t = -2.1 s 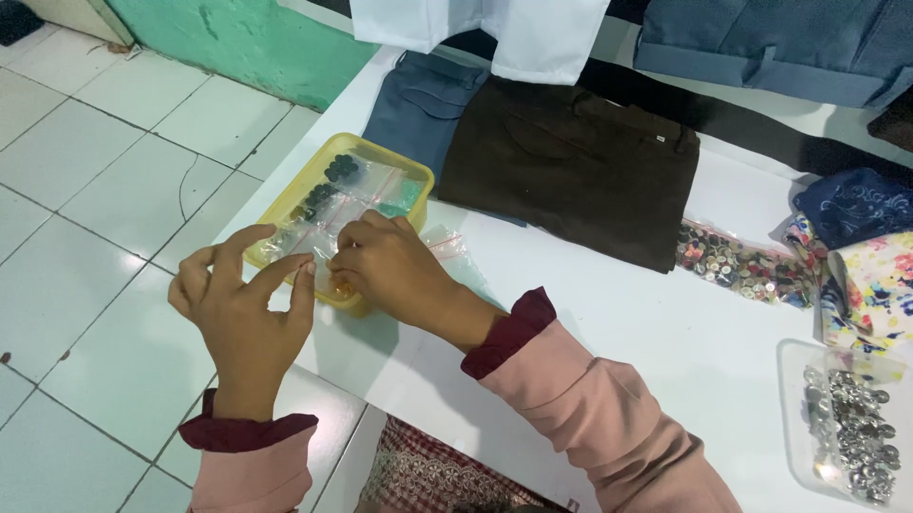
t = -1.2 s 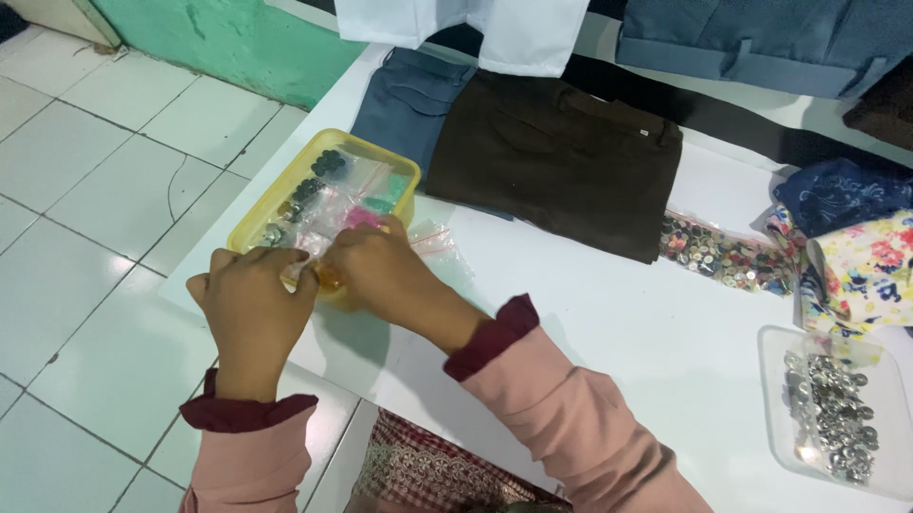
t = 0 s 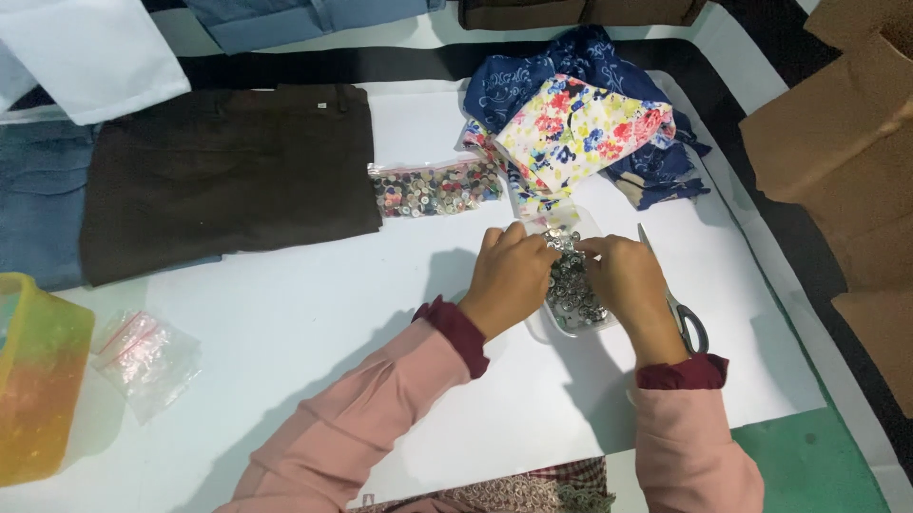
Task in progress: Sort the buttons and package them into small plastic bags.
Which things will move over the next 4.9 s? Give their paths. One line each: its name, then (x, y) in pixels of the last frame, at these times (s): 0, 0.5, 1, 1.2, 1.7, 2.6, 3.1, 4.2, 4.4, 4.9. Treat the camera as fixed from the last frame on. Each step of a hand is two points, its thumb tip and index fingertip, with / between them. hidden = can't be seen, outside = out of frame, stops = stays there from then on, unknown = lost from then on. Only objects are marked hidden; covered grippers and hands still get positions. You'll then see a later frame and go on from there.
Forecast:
round metal button: hidden hidden hidden hidden (451, 258) (406, 262) stops
round metal button: hidden hidden hidden (579, 242) (474, 249) (437, 262) (418, 268) stops
left hand: (545, 267)/(553, 259) (548, 253)/(549, 262) (548, 259)/(552, 256) (545, 250)/(550, 243) (442, 260)/(447, 255) (421, 264)/(431, 254) (536, 257)/(546, 253) (552, 246)/(549, 257) (560, 244)/(562, 246) (559, 245)/(569, 232)
right hand: (596, 263)/(580, 249) (587, 267)/(574, 256) (587, 262)/(573, 251) (591, 256)/(577, 237) (485, 253)/(470, 222) (541, 229)/(528, 206) (568, 255)/(561, 248) (579, 243)/(585, 224) stops

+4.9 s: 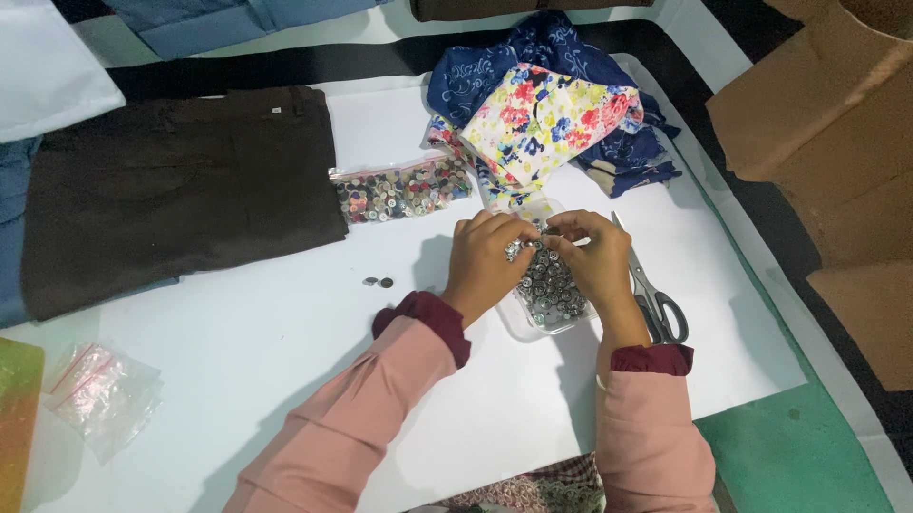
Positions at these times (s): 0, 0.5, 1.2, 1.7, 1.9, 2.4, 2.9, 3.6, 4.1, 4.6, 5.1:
round metal button: (534, 242) (391, 265) (374, 279) (373, 274) (373, 272) stops
round metal button: (545, 235) (485, 234) (384, 282) (383, 277) (383, 275) stops
round metal button: hidden hidden hidden hidden hidden hidden hidden (520, 217) (385, 272) (371, 300) (373, 294)
round metal button: hidden hidden hidden hidden hidden hidden hidden (536, 201) (424, 268) (392, 293) (391, 288)
left hand: (528, 249)/(536, 236) (396, 278)/(396, 257) (366, 288)/(369, 285) (396, 283)/(395, 273) (462, 263)/(463, 254) (519, 218)/(521, 232) (526, 218)/(524, 233) (515, 224)/(517, 220) (386, 283)/(387, 261) (373, 305)/(376, 295) (410, 300)/(412, 284)
right hand: (550, 238)/(552, 220) (488, 238)/(486, 230) (401, 282)/(390, 273) (499, 223)/(487, 206) (568, 215)/(558, 207) (564, 230)/(548, 221) (559, 225)/(552, 221) (536, 211)/(538, 193) (427, 269)/(423, 261) (399, 291)/(400, 289) (486, 247)/(477, 234)

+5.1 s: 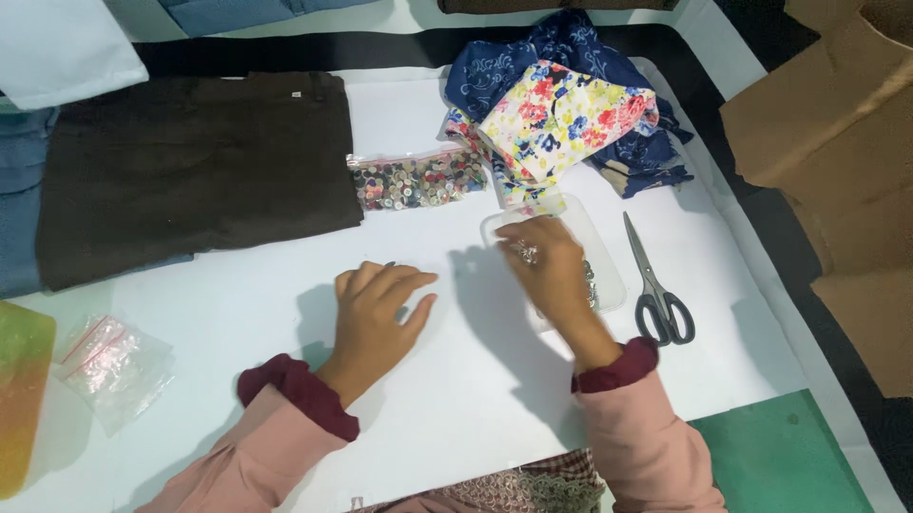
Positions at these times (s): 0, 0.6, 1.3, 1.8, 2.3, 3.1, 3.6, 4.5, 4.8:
round metal button: hidden hidden hidden hidden (518, 242) (392, 289) (404, 283) hidden hidden
round metal button: hidden hidden hidden (560, 214) (544, 223) (417, 273) (419, 274) hidden hidden
left hand: (431, 296)/(434, 281) (528, 265)/(532, 270) (535, 252)/(539, 261) (529, 247)/(538, 244) (508, 250)/(510, 252) (376, 294)/(384, 297) (387, 290)/(395, 290) (483, 256)/(494, 249) (533, 240)/(534, 237)
right hand: (507, 248)/(499, 234) (587, 248)/(579, 236) (564, 242)/(560, 233) (565, 220)/(566, 216) (551, 227)/(541, 220) (431, 279)/(422, 273) (434, 281)/(427, 278) (545, 246)/(534, 238) (548, 249)/(544, 241)

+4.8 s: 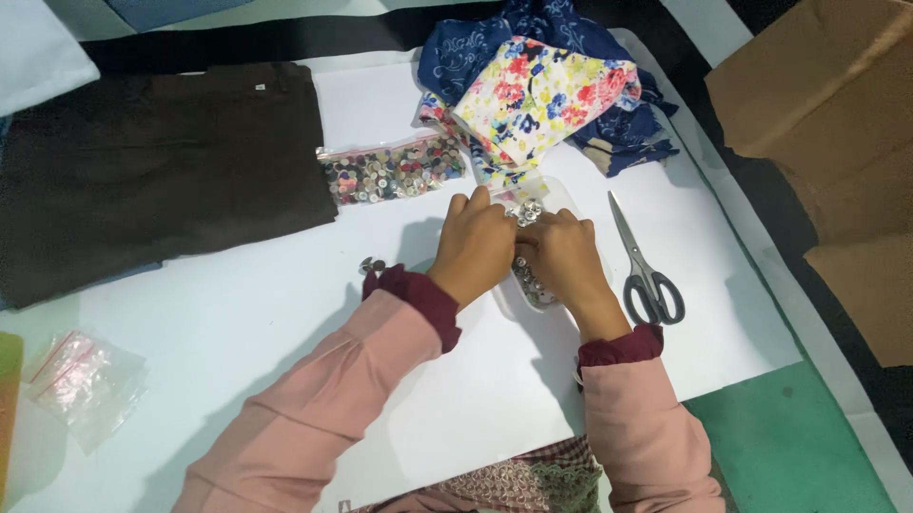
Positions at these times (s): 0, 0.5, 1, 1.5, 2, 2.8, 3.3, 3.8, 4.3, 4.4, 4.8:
round metal button: hidden hidden hidden (520, 220) (479, 229) (396, 286) (399, 291) (399, 285) hidden hidden hidden
left hand: (505, 239)/(506, 236) (510, 225)/(515, 229) (516, 227)/(515, 228) (505, 224)/(515, 215) (473, 234)/(474, 225) (367, 301)/(371, 280) (377, 301)/(380, 282) stops
right hand: (522, 247)/(518, 239) (539, 247)/(530, 242) (537, 246)/(529, 238) (521, 222)/(519, 218) (482, 235)/(485, 222) (409, 287)/(405, 281) (411, 289)/(405, 283) (412, 288)/(405, 279) (413, 290)/(403, 277) stops

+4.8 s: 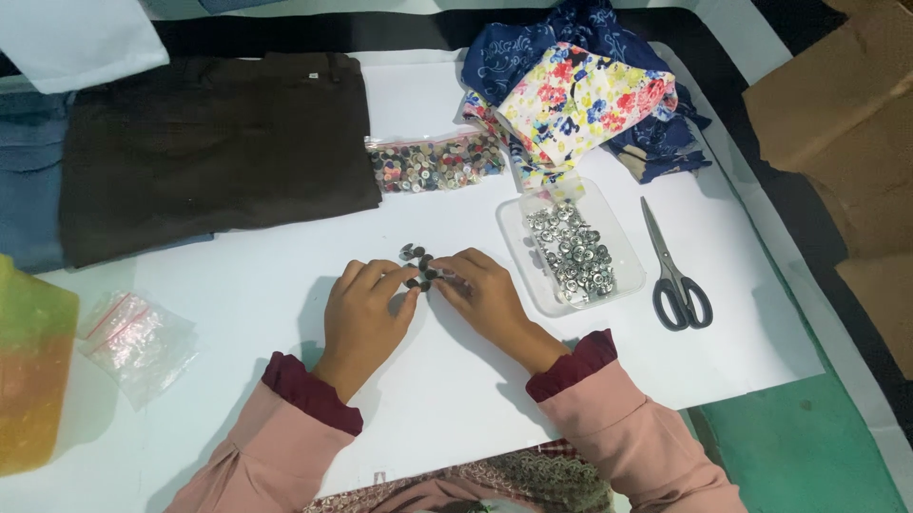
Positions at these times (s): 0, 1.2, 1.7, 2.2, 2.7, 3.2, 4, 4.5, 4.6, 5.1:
small clear zip bag with red seal: (140, 348) (140, 348) (138, 344) (157, 345) (274, 312) (334, 231) (361, 229) stops
left hand: (413, 288)/(412, 274) (182, 383)/(146, 355) (147, 388)/(91, 374) (201, 377)/(133, 359) (272, 308)/(274, 309) (345, 217)/(351, 219) (368, 228)/(363, 233) (398, 242)/(367, 213) (404, 243)/(367, 198) (400, 240)/(369, 195)
right hand: (440, 281)/(434, 264) (204, 344)/(206, 350) (187, 343)/(183, 346) (215, 296)/(203, 296) (305, 288)/(285, 278) (381, 189)/(379, 175) (381, 213)/(373, 211) (389, 223)/(383, 217) (384, 228)/(375, 222) (381, 222)/(370, 214)

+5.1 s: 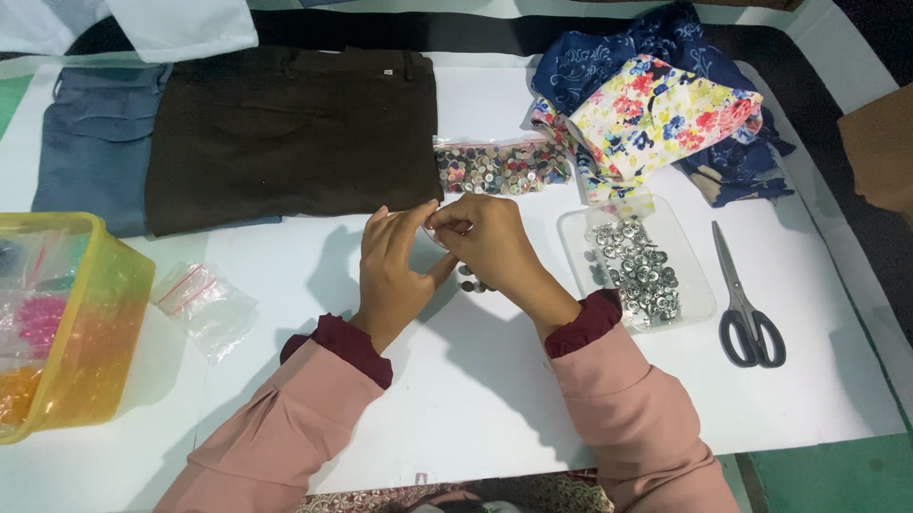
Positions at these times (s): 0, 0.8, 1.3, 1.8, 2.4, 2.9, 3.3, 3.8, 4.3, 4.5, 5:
right hand: (441, 233)/(431, 224) (472, 209)/(464, 201) (479, 247)/(465, 242) (473, 213)/(462, 200) (456, 218)/(440, 196) (471, 260)/(466, 255) (471, 245)/(464, 243) (433, 214)/(430, 200) (459, 213)/(453, 204) (483, 233)/(483, 230) (483, 265)/(473, 258)

